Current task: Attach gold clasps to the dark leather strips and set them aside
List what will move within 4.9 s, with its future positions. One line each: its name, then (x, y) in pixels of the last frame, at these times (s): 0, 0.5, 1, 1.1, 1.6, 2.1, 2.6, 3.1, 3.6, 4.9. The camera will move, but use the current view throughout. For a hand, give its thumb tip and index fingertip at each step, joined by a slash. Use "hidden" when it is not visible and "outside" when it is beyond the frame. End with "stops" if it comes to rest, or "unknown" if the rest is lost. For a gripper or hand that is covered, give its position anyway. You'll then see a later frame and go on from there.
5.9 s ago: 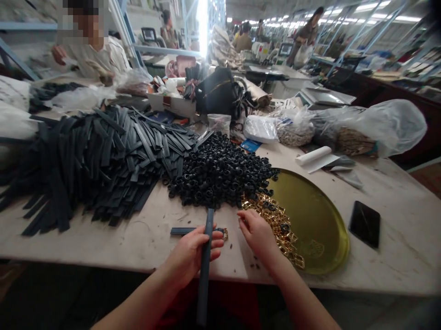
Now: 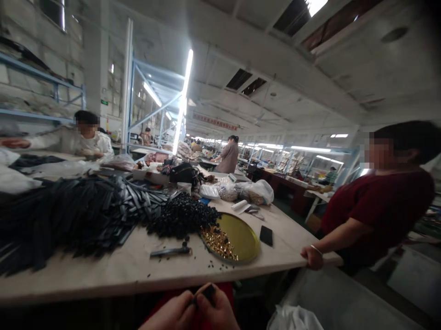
dark leather strip: (205, 291) (205, 288) (186, 264) (188, 257) (184, 254) (173, 261) (182, 245) (181, 246) (180, 260) (182, 266)
gold clasp: hidden hidden hidden hidden hidden hidden (190, 241) (190, 243) (191, 250) (181, 266)
right hand: (208, 285)/(205, 284) (202, 291)/(202, 296) (218, 244)/(218, 248) (223, 237)/(223, 240) (217, 234)/(217, 236) (213, 233)/(213, 235) (191, 242)/(194, 245) (193, 250)/(194, 238) (192, 250)/(193, 250) (184, 262)/(187, 270)

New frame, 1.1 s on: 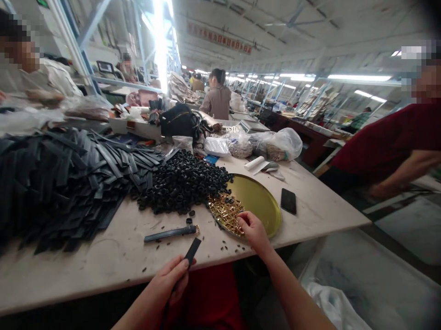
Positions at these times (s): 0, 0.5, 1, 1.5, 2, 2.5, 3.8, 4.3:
dark leather strip: (188, 259) (182, 255) (164, 273) (179, 240) (176, 242) (175, 270) (179, 279) (168, 255)
gold clasp: hidden hidden hidden (190, 233) (190, 237) (192, 252) (178, 279) hidden
left hand: (191, 260)/(194, 267) (191, 239)/(194, 247) (177, 256)/(177, 261) (190, 236)/(189, 240) (187, 242)/(188, 244) (178, 267)/(181, 278) (184, 285)/(176, 299) (169, 255)/(171, 262)
right hand: (237, 219)/(236, 220) (227, 209)/(227, 209) (223, 211)/(222, 213) (191, 236)/(197, 238) (196, 252)/(196, 229) (193, 256)/(195, 249) (182, 278)/(188, 281) (190, 222)/(188, 224)

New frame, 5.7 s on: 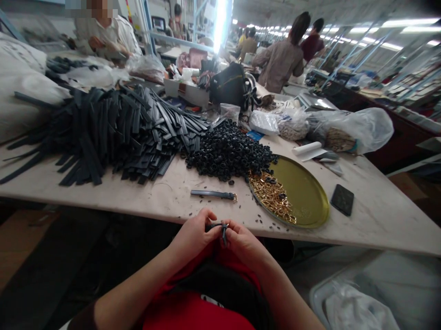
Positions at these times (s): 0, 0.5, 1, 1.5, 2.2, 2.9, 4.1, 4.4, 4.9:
dark leather strip: (216, 226) (221, 221) (224, 223) (225, 236) (222, 224) (216, 204) (218, 200) stops
gold clasp: (226, 225) (233, 217) (236, 221) (238, 233) (234, 228) hidden (238, 207) stops
small black leather loop: (224, 231) hidden hidden hidden hidden hidden (233, 207) stops
dark leather strip: hidden hidden hidden hidden hidden hidden (155, 161) (174, 212) (189, 223)
left hand: (221, 227)/(215, 222) (222, 224)/(224, 221) (227, 227)/(227, 223) (227, 245)/(228, 240) (223, 225)/(218, 238) (155, 149)/(152, 149) (160, 147)/(160, 153) (155, 221)/(148, 227) (201, 192)/(199, 197)
right hand: (223, 231)/(221, 228) (225, 217)/(227, 213) (229, 217)/(228, 219) (230, 233)/(229, 234) (226, 223)/(222, 223) (222, 205)/(231, 190) (207, 223)/(203, 218) (205, 199)/(198, 200) (213, 214)/(212, 217)

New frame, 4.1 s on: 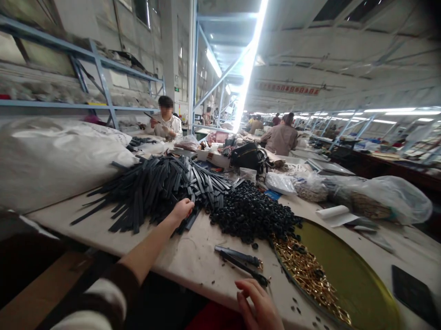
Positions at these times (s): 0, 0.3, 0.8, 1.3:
dark leather strip: (192, 215) (210, 273) (221, 290) (224, 305)
left hand: (198, 203)/(197, 208) (193, 280)/(186, 287) (232, 253)/(229, 258) (240, 276)/(243, 268)
right hand: (240, 295)/(234, 287) (239, 262)/(229, 262) (245, 284)/(244, 288) (259, 247)/(254, 244)

